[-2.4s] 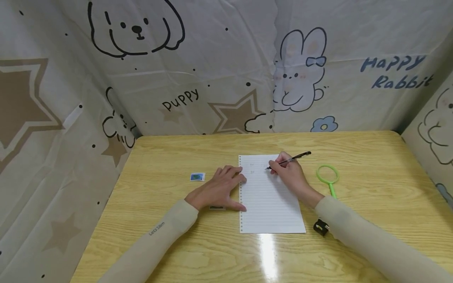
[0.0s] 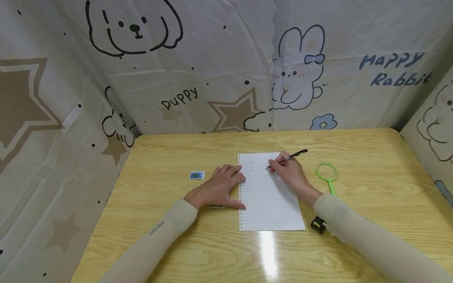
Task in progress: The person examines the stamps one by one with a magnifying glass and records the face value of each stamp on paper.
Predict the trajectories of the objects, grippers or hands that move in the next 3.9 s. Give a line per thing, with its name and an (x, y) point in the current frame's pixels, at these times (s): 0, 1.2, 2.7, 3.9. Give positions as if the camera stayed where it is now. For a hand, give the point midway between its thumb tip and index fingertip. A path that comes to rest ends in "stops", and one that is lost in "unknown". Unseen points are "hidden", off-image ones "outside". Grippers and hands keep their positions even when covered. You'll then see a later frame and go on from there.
black pen: (287, 160) (291, 159) (310, 175) (308, 180)
right hand: (271, 163) (279, 155) (298, 173) (297, 187)

